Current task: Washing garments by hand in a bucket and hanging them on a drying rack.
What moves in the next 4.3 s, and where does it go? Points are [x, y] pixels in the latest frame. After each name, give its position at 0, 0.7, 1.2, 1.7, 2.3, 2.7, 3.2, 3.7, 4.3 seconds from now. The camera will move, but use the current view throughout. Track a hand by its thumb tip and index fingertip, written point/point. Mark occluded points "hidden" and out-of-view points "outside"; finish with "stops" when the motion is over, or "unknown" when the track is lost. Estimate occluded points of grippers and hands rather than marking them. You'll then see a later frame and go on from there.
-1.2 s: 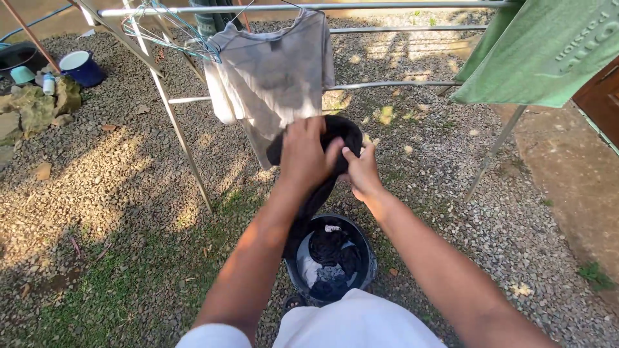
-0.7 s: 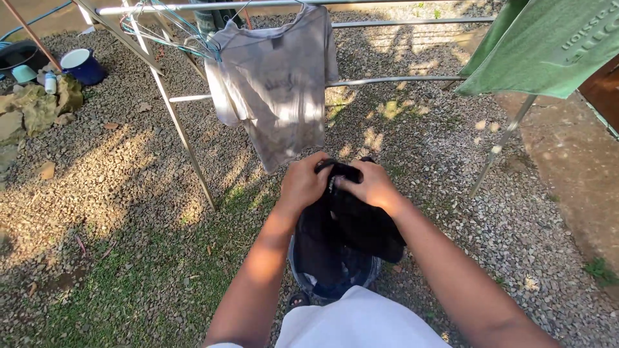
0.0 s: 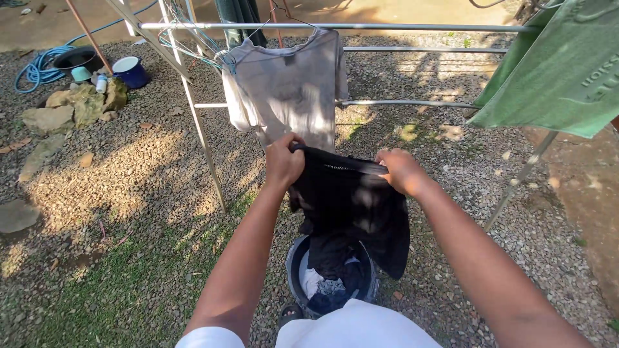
black T-shirt: [348, 208] [335, 193] [333, 175] [325, 179] [301, 182] [306, 200] [312, 209] [306, 203] [286, 179]
bunch of blue and white wire hangers: [195, 46] [195, 46] [195, 46] [195, 46] [195, 46] [107, 42] [101, 33] [112, 32] [50, 12]
left hand: [299, 149]/[303, 141] [295, 150]/[291, 139] [301, 134]/[294, 132] [294, 134]/[288, 133] [260, 126]/[255, 125] [221, 81]/[213, 85] [196, 65]/[198, 77] [161, 71]/[163, 79] [217, 87]/[214, 76]
right hand: [378, 176]/[377, 162] [389, 129]/[389, 123] [373, 119]/[377, 119] [364, 130]/[364, 125] [337, 152]/[334, 155] [305, 154]/[309, 168] [311, 164]/[323, 176] [312, 165]/[322, 175] [270, 128]/[284, 136]

